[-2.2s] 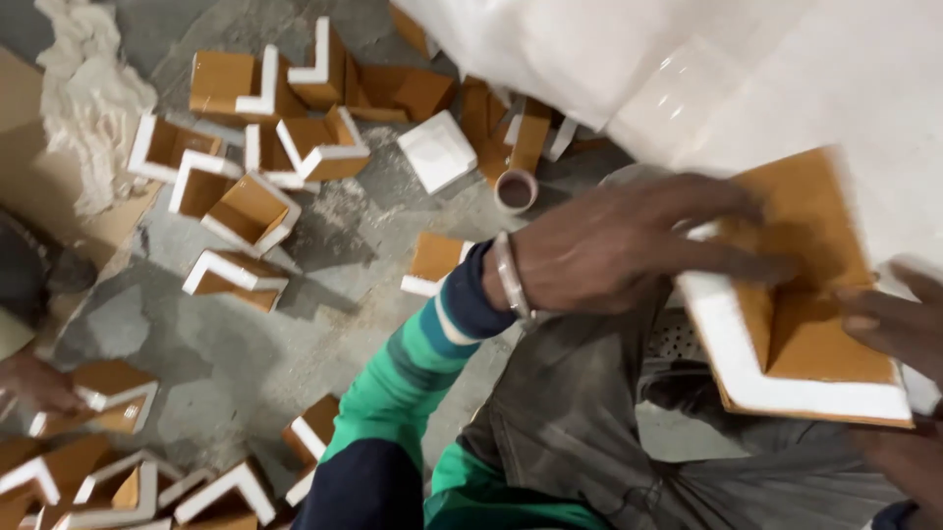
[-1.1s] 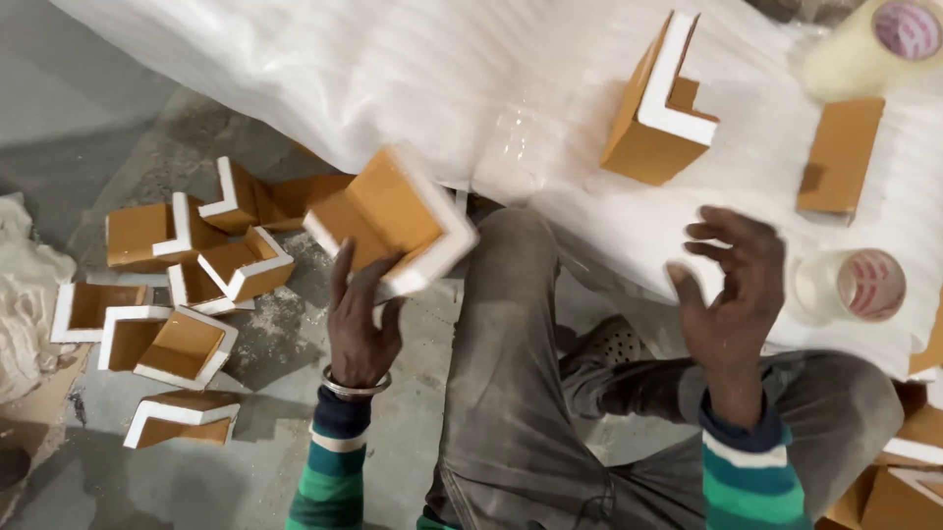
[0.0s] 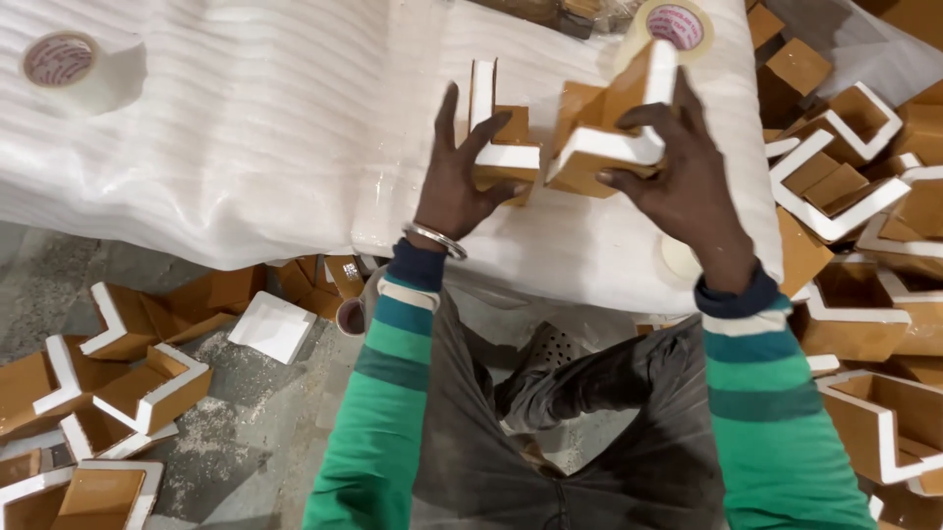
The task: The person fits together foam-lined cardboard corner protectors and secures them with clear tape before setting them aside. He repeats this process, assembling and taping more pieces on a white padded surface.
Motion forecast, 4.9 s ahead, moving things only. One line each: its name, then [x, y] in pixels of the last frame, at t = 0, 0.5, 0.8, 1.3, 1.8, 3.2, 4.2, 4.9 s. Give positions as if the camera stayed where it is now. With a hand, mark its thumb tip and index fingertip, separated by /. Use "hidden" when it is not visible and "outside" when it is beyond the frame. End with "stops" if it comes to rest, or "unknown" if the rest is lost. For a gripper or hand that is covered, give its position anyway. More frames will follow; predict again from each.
foam-lined cardboard corner protector: [501, 140] [508, 138] [513, 138] [524, 154] [561, 181] [544, 189] [550, 190] [536, 183]
foam-lined cardboard corner protector: [611, 125] [585, 126] [589, 124] [603, 142] [624, 125] [624, 115] [635, 125] [629, 124]
folded brown cardboard strip: [675, 125] [675, 125] [675, 125] [675, 125] [675, 125] [611, 188] stops
left hand: [525, 193]/[503, 104] [529, 187]/[508, 116] [534, 183]/[511, 112] [551, 166]/[517, 91] [565, 117]/[526, 97] [602, 146]/[576, 99] [584, 125]/[583, 100] [570, 113]/[537, 119]
right hand: [601, 177]/[626, 130] [588, 178]/[598, 135] [589, 176]/[595, 136] [592, 168]/[656, 108] [614, 110]/[622, 103] [598, 194]/[677, 157] [598, 162]/[683, 154] [615, 161]/[687, 146]

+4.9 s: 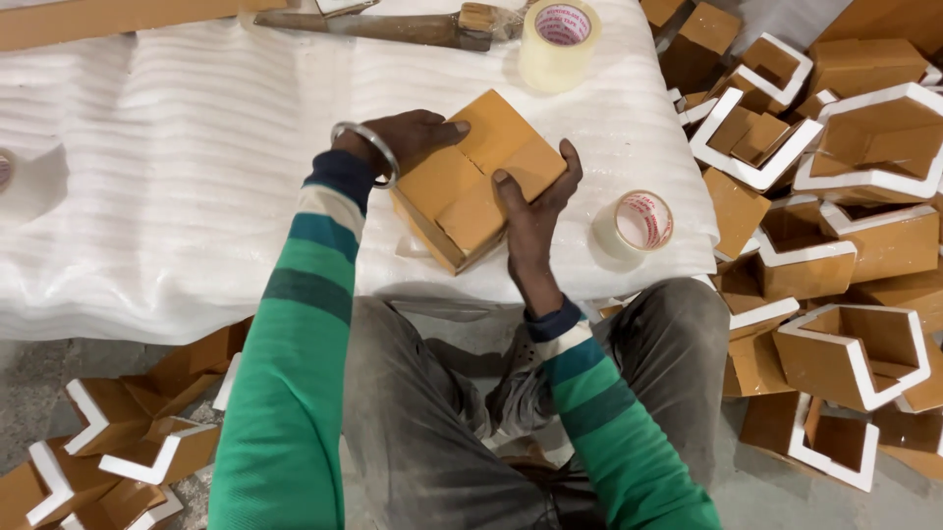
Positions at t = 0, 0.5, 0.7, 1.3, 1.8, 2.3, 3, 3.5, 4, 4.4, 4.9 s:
foam-lined cardboard corner protector: [446, 203] [468, 199] [469, 193] [474, 190] [475, 196] [467, 193] [475, 194] [473, 190] [478, 188] [479, 179] [479, 179]
foam-lined cardboard corner protector: [501, 135] [459, 130] [459, 124] [461, 120] [462, 121] [443, 124] [444, 128] [437, 125] [444, 123] [451, 113] [451, 113]
folded brown cardboard strip: [501, 199] [508, 161] [510, 154] [562, 135] stops
clear tape roll with red print: [634, 225] [634, 225] [634, 225] [634, 225] [603, 219] [605, 217] [605, 217] [605, 217] [605, 217] [613, 217] [571, 273]
left hand: [461, 133]/[441, 142] [439, 142]/[433, 173] [438, 141]/[429, 154] [429, 140]/[429, 156] [418, 130]/[432, 146] [418, 141]/[435, 173] [417, 146]/[443, 177] [414, 145]/[431, 191] [404, 147]/[445, 176] [375, 153]/[396, 164] [562, 277]/[517, 195]
right hand: [503, 170]/[569, 141] [494, 136]/[497, 78] [509, 123]/[518, 78] [587, 130]/[608, 97] [562, 247]/[593, 199] [499, 225]/[524, 146] [511, 225]/[522, 145] [511, 219]/[528, 141] [525, 230]/[549, 147] [597, 249]/[617, 220] [592, 312]/[594, 286]

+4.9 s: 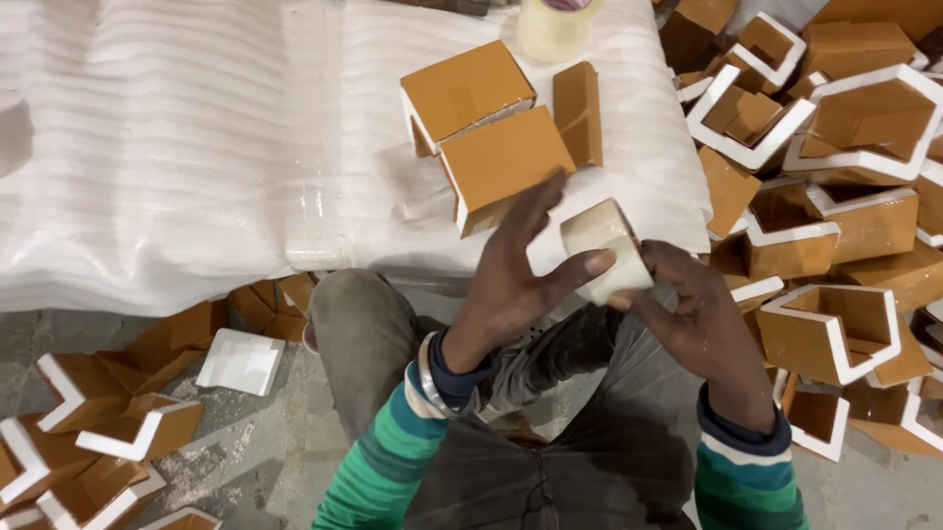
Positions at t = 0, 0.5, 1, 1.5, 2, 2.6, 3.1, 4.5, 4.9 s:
foam-lined cardboard corner protector: [466, 90] [466, 90] [466, 90] [466, 90] [470, 88] [485, 77] [498, 69] stops
clear tape roll with red print: [606, 250] [582, 262] [553, 200] [555, 187] [547, 166] [557, 163] [562, 165] [560, 180] [569, 171]
left hand: [593, 254]/[547, 165] [502, 105]/[500, 103] [475, 7]/[459, 27] [466, 10]/[449, 32] [452, 39]/[444, 52] [495, 33]/[461, 79] [488, 119]/[486, 52] [495, 177]/[504, 86] [494, 173]/[504, 81]
right hand: [614, 292]/[616, 265] [577, 282]/[574, 251] [548, 208]/[542, 195] [560, 183]/[549, 168] [572, 175]/[548, 160] [579, 178]/[553, 168] [581, 173]/[569, 162] [574, 140]/[565, 104] [567, 171]/[558, 152]

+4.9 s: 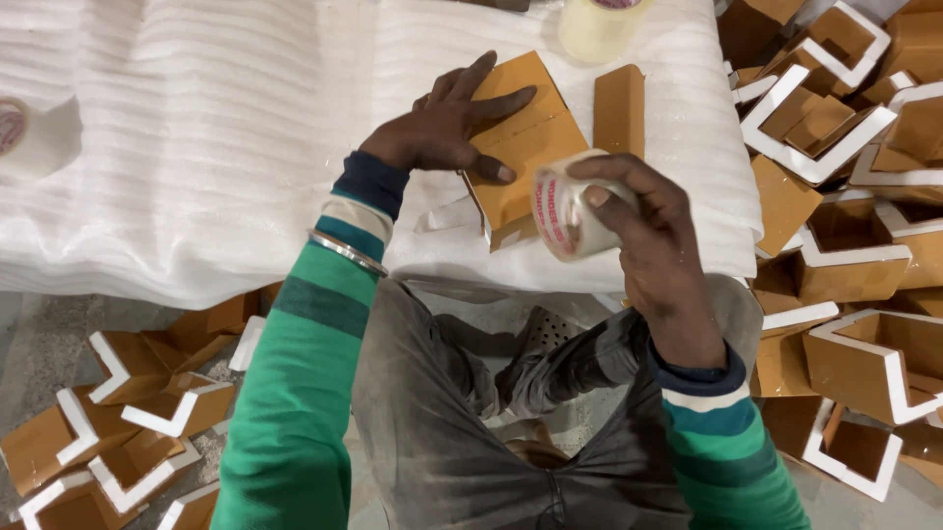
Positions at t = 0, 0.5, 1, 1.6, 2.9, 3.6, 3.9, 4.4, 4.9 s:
foam-lined cardboard corner protector: [523, 165] [541, 174] [550, 173] [526, 168] [517, 161] [538, 165] [524, 164] [521, 169] [516, 182]
foam-lined cardboard corner protector: [519, 85] [520, 90] [492, 94] [502, 110] [528, 108] [528, 108] [522, 81] [503, 81] [471, 125]
clear tape roll with red print: [582, 206] [557, 257] [549, 257] [557, 267] [547, 323] [690, 217] stops
left hand: [512, 189]/[527, 92] [520, 202]/[537, 102] [557, 233]/[552, 122] [586, 244]/[575, 167] [566, 216]/[567, 217] [557, 91]/[543, 52] [543, 69]/[504, 42] [490, 71]/[458, 55] [480, 189]/[447, 100]
right hand: [582, 202]/[575, 179] [553, 233]/[545, 231] [538, 227]/[534, 220] [549, 232]/[540, 224] [561, 283]/[558, 276] [613, 205]/[622, 181] [558, 193]/[526, 208] [515, 221]/[578, 152] [513, 263]/[526, 204]

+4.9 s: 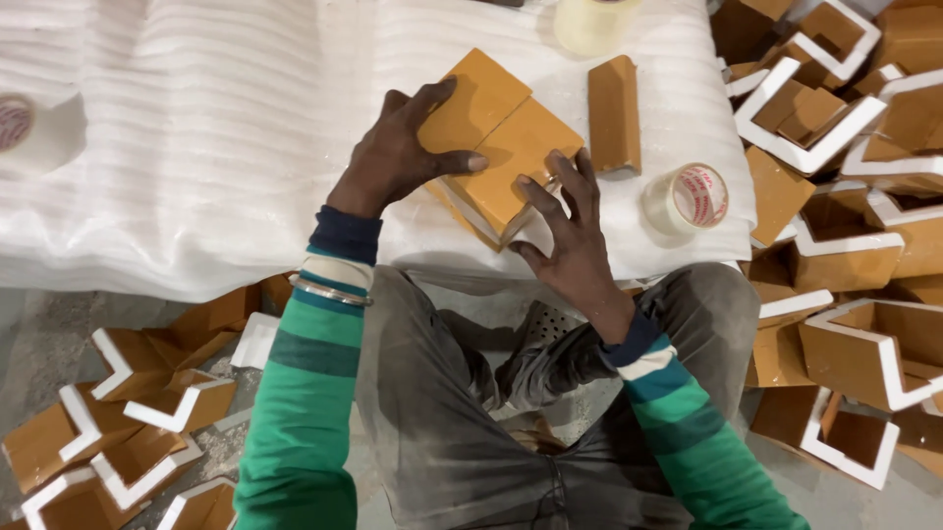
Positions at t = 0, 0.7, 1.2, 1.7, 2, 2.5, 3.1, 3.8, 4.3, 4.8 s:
foam-lined cardboard corner protector: [519, 162] [508, 165] [508, 165] [508, 165] [508, 165] [506, 154] [514, 159] [525, 159] [495, 158] [505, 158]
foam-lined cardboard corner protector: [474, 100] [441, 99] [441, 99] [441, 99] [441, 99] [463, 95] [472, 87] [488, 85] [454, 117] [454, 117]
clear tape roll with red print: [685, 202] [630, 218] [584, 225] [572, 204] [570, 203] [575, 201] [582, 203] [572, 220] [570, 224] [586, 261]
left hand: [483, 169]/[449, 81] [565, 197]/[540, 112] [500, 113]/[495, 109] [425, 29]/[425, 48] [432, 51]/[428, 67] [463, 57]/[440, 80] [476, 176]/[464, 63] [520, 180]/[478, 59] [584, 211]/[588, 156] [588, 209]/[582, 190]
right hand: [517, 245]/[529, 182] [637, 248]/[641, 238] [587, 238]/[582, 221] [585, 193]/[581, 196] [582, 189]/[579, 196] [588, 187]/[585, 189] [580, 200]/[583, 205] [562, 205]/[559, 208] [573, 213]/[571, 190] [571, 233]/[579, 223]

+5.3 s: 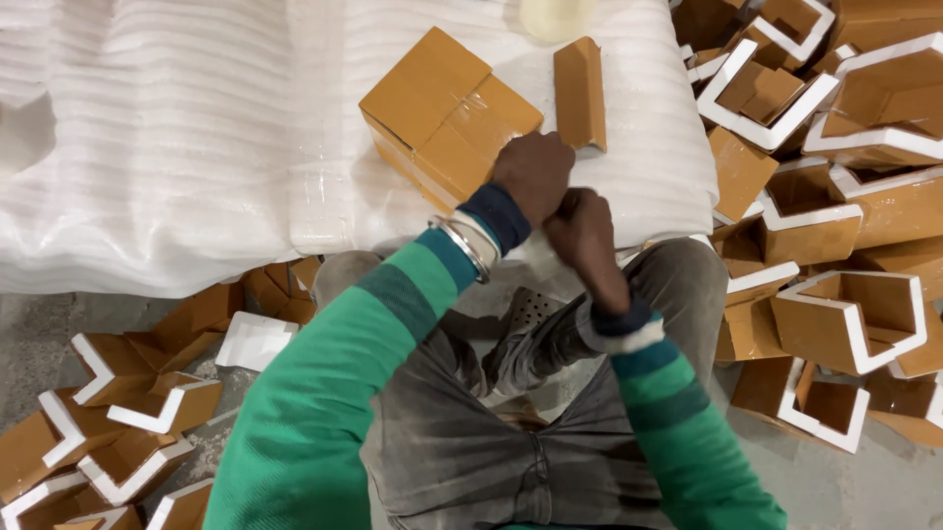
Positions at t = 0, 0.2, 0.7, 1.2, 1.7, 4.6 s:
foam-lined cardboard corner protector: [471, 143] [456, 131] [466, 138] [472, 143] [481, 172] hidden
foam-lined cardboard corner protector: [423, 88] [423, 88] [422, 62] [435, 69] [439, 103] hidden
clear tape roll with red print: [584, 222] [601, 209] [648, 177] [648, 177] [648, 177] hidden
left hand: [548, 175]/[547, 167] [528, 173]/[527, 178] [458, 58]/[432, 40] [452, 52]/[411, 69] [463, 85]/[411, 117] [179, 346]/[52, 340]
right hand: [536, 218]/[534, 218] [594, 189]/[596, 176] [566, 153]/[575, 134] [525, 161]/[504, 186] [520, 202]/[554, 148] unknown

